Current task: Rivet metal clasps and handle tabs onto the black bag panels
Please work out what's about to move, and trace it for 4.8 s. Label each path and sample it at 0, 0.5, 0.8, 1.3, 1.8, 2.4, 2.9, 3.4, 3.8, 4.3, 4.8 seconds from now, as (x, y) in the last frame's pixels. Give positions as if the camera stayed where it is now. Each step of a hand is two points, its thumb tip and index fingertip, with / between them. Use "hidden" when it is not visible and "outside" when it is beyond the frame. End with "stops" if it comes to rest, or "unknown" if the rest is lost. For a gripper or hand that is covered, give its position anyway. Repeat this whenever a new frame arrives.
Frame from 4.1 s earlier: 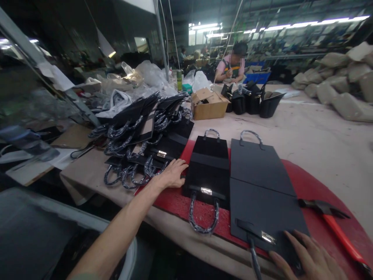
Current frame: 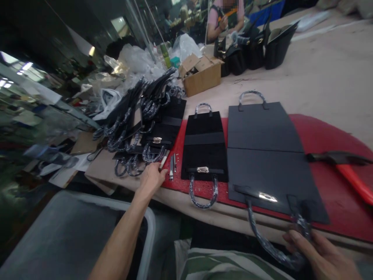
claw hammer with orange and black handle: (353, 177) (353, 177) (353, 177) (353, 177) (353, 177) (353, 177) (353, 177) (367, 196) (372, 186) outside outside
large gray-black bag panel with handles: hidden (271, 155) (281, 158) (289, 161) (295, 162) (295, 162) (281, 162) (286, 158) stops
long steel punch tool: (164, 160) (165, 166) (181, 168) (226, 174) (246, 174) (245, 174) (231, 168) (232, 170) (244, 169) (241, 169) (238, 168)

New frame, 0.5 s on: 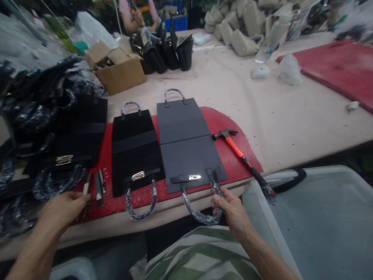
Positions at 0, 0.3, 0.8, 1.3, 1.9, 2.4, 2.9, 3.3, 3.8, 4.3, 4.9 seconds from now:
claw hammer with orange and black handle: (238, 152) (238, 152) (238, 152) (238, 152) (238, 152) (238, 152) (239, 152) (241, 145) (251, 119) stops
large gray-black bag panel with handles: (186, 142) (192, 142) (197, 143) (199, 143) (198, 144) (189, 146) stops
long steel punch tool: (86, 189) (108, 183) (154, 172) (175, 163) (174, 164) (162, 163) (165, 164) (175, 160) (171, 160) (166, 161) (166, 161)
right hand: (213, 195)/(211, 193) (216, 197)/(214, 193) (223, 193)/(217, 197) (235, 185)/(225, 192) (230, 185)/(223, 191) (245, 174)/(240, 178) (246, 166)/(247, 162) (248, 154)/(248, 154) (208, 83)/(210, 43) (213, 112)/(206, 100) (209, 200)/(199, 195)

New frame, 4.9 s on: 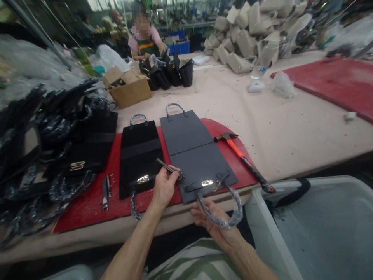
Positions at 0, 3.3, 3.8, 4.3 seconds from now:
large gray-black bag panel with handles: (192, 152) hidden hidden (204, 156)

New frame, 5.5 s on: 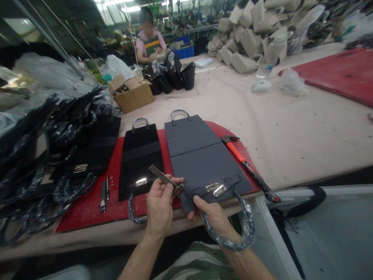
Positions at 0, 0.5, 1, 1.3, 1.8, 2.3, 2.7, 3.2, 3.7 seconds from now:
long steel punch tool: (165, 179) (168, 180) (166, 183) (163, 187) (162, 188) (162, 187) (164, 186) stops
left hand: (171, 181)/(169, 176) (181, 184)/(177, 181) (176, 188)/(174, 179) (173, 192)/(173, 185) (175, 193)/(172, 188) (173, 192)/(172, 188) stops

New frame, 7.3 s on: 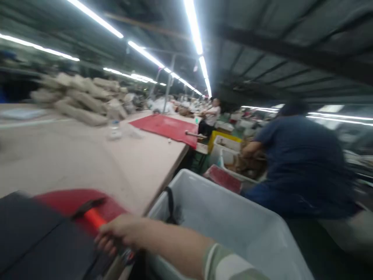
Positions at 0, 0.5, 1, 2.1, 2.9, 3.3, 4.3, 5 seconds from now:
claw hammer with orange and black handle: hidden hidden (80, 250) (44, 266) (129, 202) (134, 205) stops
large gray-black bag panel with handles: (38, 241) (38, 241) (38, 241) (38, 241) (38, 241) (22, 262) (12, 274) (9, 274)

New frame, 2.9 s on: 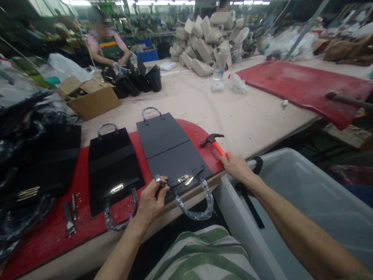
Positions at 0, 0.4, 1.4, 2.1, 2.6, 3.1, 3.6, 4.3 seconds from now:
long steel punch tool: (159, 182) (160, 193) (171, 168) (171, 165) (173, 166) (176, 166) (179, 163) (182, 162)
left hand: (166, 186)/(167, 184) (166, 192)/(168, 188) (182, 172)/(183, 172) (182, 169)/(184, 170) (185, 171)/(186, 171) (186, 172)/(188, 171) (189, 167)/(190, 168) (190, 168)/(192, 167)
right hand: (222, 157)/(223, 161) (201, 181)/(204, 189) (197, 177)/(197, 186) (194, 178)/(196, 187) (195, 181)/(197, 191) (195, 181)/(197, 191) (199, 184)/(197, 187) (197, 181)/(199, 186)

